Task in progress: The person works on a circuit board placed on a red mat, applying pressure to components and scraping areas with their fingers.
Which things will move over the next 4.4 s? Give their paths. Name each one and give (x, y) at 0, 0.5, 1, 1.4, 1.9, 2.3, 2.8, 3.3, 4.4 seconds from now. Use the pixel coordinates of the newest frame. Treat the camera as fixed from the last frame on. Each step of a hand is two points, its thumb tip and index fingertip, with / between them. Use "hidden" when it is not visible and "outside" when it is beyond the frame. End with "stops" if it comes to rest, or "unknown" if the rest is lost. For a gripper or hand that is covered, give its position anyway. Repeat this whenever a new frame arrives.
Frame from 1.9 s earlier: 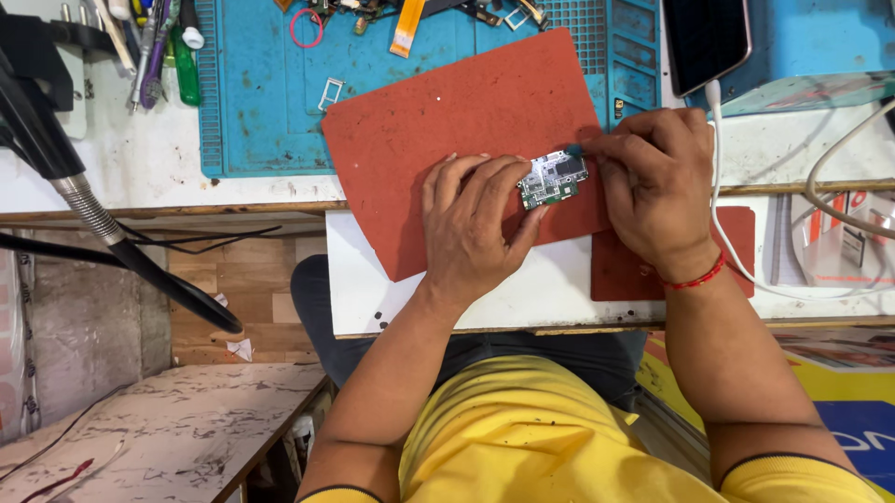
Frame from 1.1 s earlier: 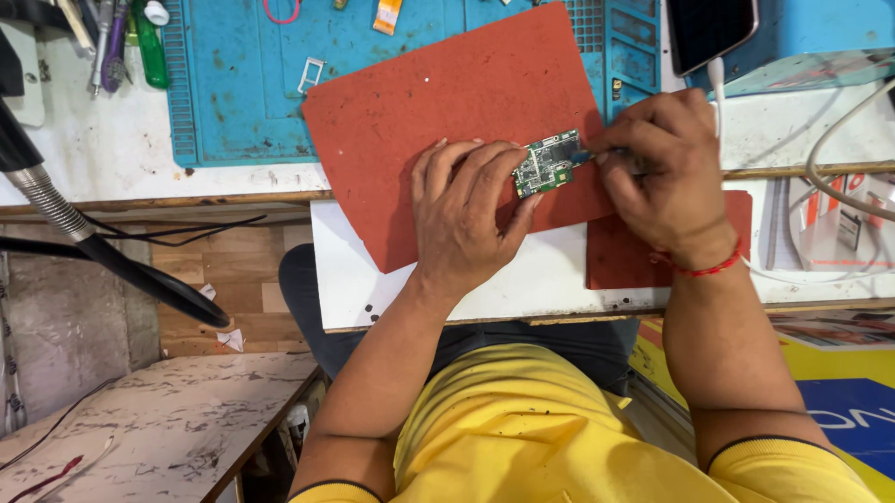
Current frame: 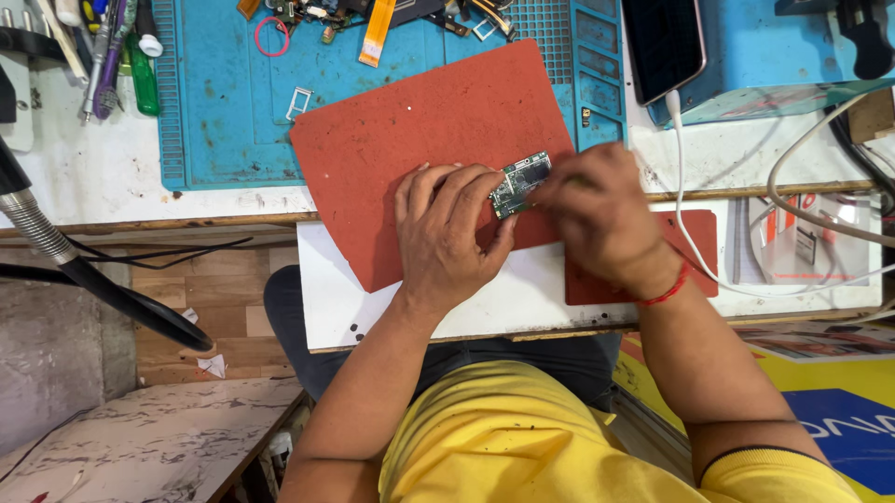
small green circuit board: (522, 186) (520, 184) (515, 188) (507, 190) (503, 190) (515, 183) stops
small green brush with blue bristles: (531, 197) (536, 170) (532, 165) (507, 167) (505, 181) (519, 182) (540, 156) (528, 181) (554, 197)
right hand: (559, 207)/(542, 199) (567, 177)/(545, 165) (560, 166)/(537, 151) (541, 176)/(520, 159) (531, 186)/(504, 167) (551, 193)/(529, 183) (566, 155)/(551, 144) (562, 188)/(541, 177) (594, 164)/(577, 167)

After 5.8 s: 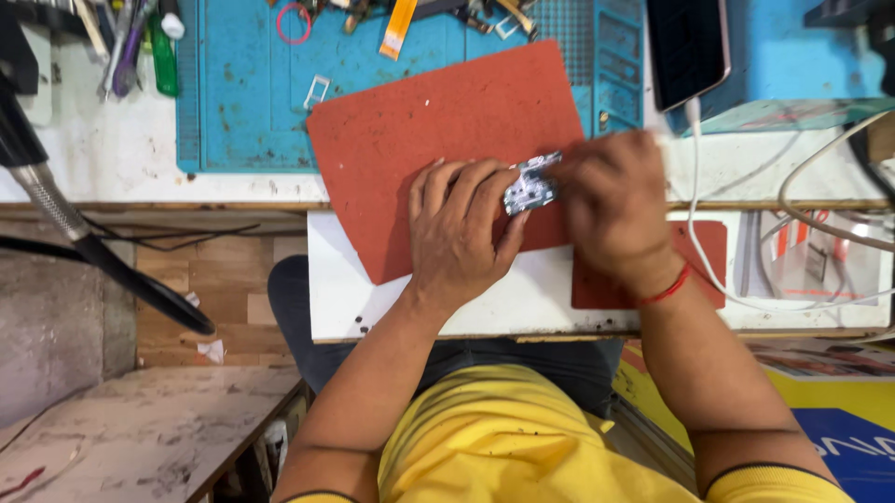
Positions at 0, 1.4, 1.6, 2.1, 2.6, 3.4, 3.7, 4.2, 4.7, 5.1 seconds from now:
small green brush with blue bristles: (543, 172) (540, 204) (557, 159) (535, 161) (522, 168) (557, 161) (555, 163) (552, 157) (558, 170) (533, 188)
right hand: (569, 181)/(550, 171) (580, 211)/(555, 205) (590, 165)/(570, 156) (570, 166)/(547, 158) (551, 171)/(535, 167) (584, 163)/(571, 160) (586, 168)/(574, 167) (580, 164)/(570, 162) (592, 173)/(575, 165) (571, 200)/(551, 191)

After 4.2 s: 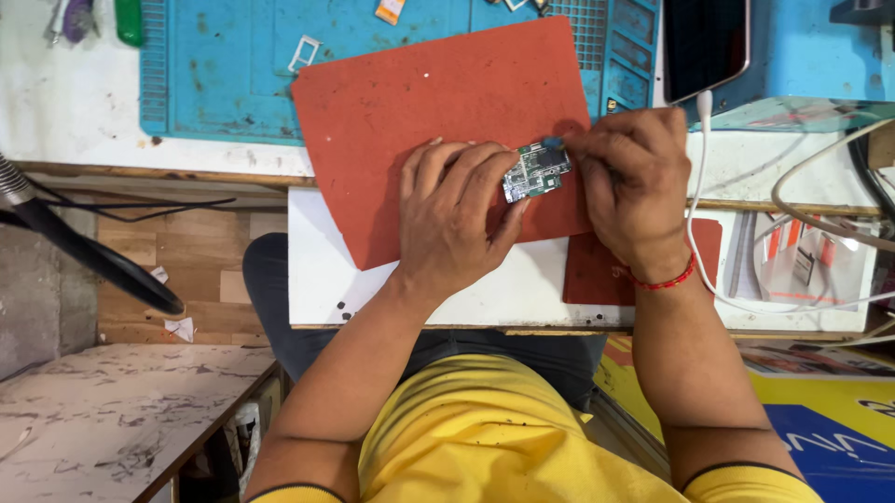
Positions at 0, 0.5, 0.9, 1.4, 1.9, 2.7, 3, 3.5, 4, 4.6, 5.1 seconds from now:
small green circuit board: (536, 169) (536, 168) (537, 168) (539, 169) (544, 167) (539, 170) (540, 170) (538, 169) (535, 167) (545, 168) (538, 144)
small green brush with blue bristles: (557, 142) (561, 157) (535, 174) (542, 156) (560, 170) (539, 178) (543, 170) (540, 167) (524, 173) (572, 177) (554, 169)
right hand: (585, 151)/(575, 149) (597, 161)/(581, 152) (573, 189)/(554, 178) (577, 172)/(553, 154) (593, 181)/(576, 168) (572, 198)/(555, 184) (573, 191)/(556, 172) (571, 181)/(557, 168) (558, 192)/(542, 177) (605, 178)/(589, 168) (587, 168)/(567, 160)

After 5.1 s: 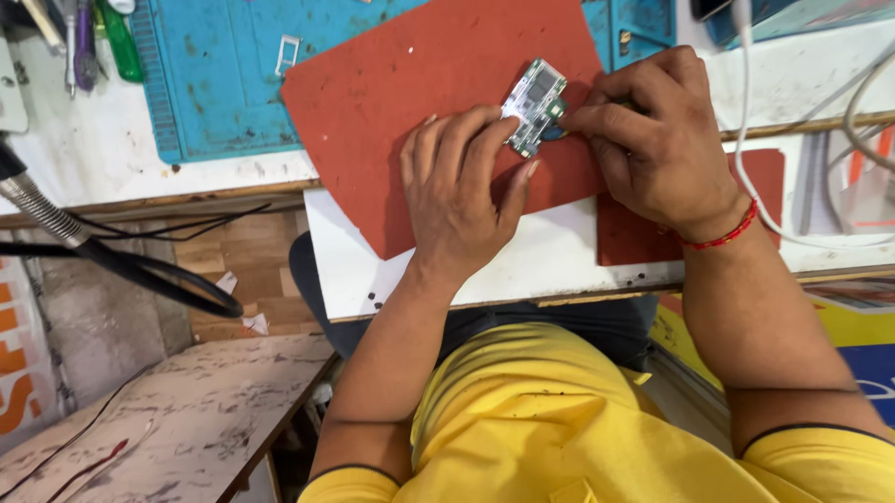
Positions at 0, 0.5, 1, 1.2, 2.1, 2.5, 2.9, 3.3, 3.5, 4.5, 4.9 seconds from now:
small green circuit board: (533, 108) (532, 123) (535, 131) (534, 133) (538, 134) (532, 134) (538, 131) (527, 146) stops
small green brush with blue bristles: (557, 131) (535, 156) (532, 157) (528, 166) (550, 128) (537, 137) (570, 92) (548, 128) (556, 120) (558, 115) (541, 141)
left hand: (530, 163)/(509, 123) (540, 162)/(505, 123) (536, 173)/(508, 127) (532, 178)/(508, 129) (542, 172)/(505, 119) (530, 179)/(503, 130) (537, 170)/(503, 124) (526, 177)/(497, 144) (523, 179)/(499, 146) (531, 181)/(505, 141) (537, 182)/(506, 139)
right hand: (594, 123)/(568, 120) (567, 148)/(549, 143) (595, 166)/(547, 157) (585, 173)/(545, 171) (602, 142)/(563, 130) (575, 144)/(543, 130) (596, 116)/(571, 108) (589, 132)/(560, 125) (591, 125)/(571, 119) (585, 122)/(565, 117) (580, 147)/(558, 145)

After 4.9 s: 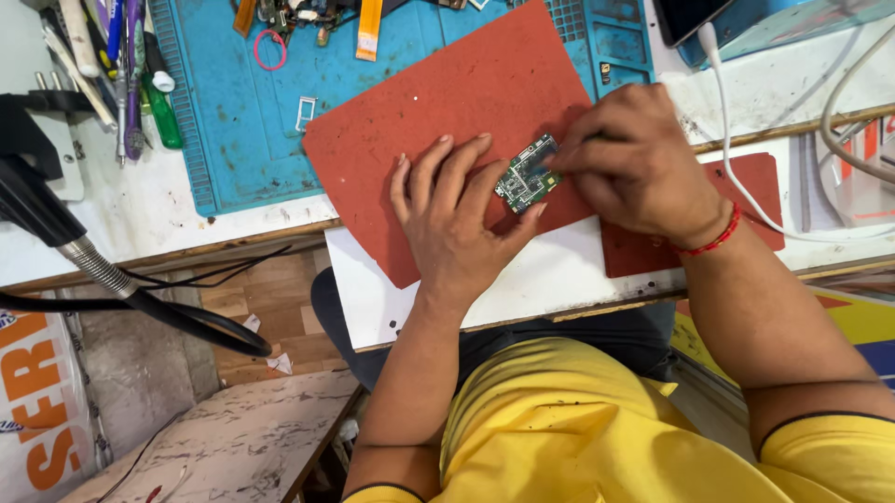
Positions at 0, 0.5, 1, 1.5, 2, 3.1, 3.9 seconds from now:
small green brush with blue bristles: (538, 166) (546, 171) (564, 123) (545, 144) (545, 139) (525, 145) (537, 126)
left hand: (539, 205)/(506, 168) (533, 204)/(505, 165) (536, 195)/(500, 157) (534, 194)/(503, 160) (526, 192)/(498, 156) (537, 187)/(504, 154) (535, 190)/(504, 156)
right hand: (577, 168)/(555, 169) (581, 170)/(563, 174) (626, 138)/(588, 120) (572, 186)/(555, 152) (565, 175)/(553, 143) (585, 138)/(534, 144) (573, 122)/(546, 122)

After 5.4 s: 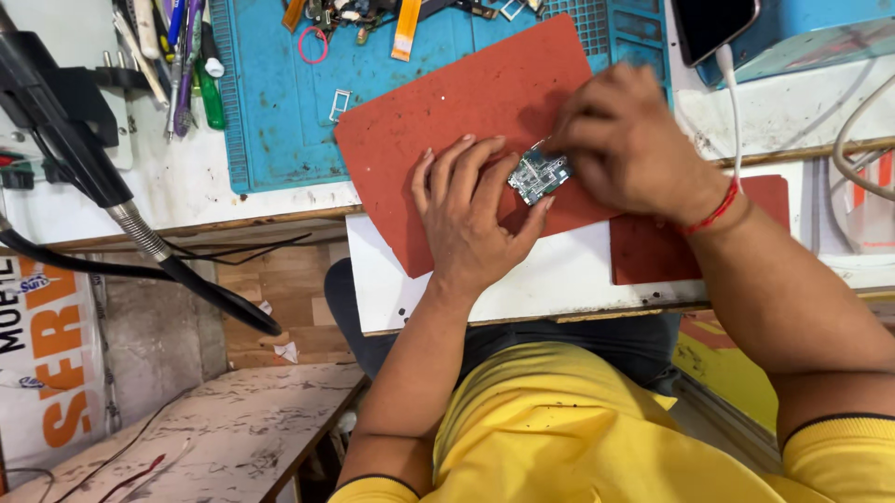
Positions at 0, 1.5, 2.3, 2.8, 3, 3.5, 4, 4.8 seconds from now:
small green brush with blue bristles: (538, 154) (532, 152) (524, 165) (541, 154) (548, 149) (568, 137) (558, 136) (543, 133)
left hand: (545, 197)/(515, 158) (538, 199)/(508, 161) (532, 197)/(504, 160) (550, 190)/(525, 152) (548, 194)/(518, 160) (541, 182)/(516, 151) (542, 179)/(516, 150) (533, 193)/(510, 162)
right hand: (580, 155)/(549, 153) (570, 150)/(542, 144) (560, 166)/(539, 161) (574, 195)/(566, 182) (589, 183)/(579, 171) (591, 157)/(580, 146) (584, 158)/(571, 147) (584, 140)/(562, 138)

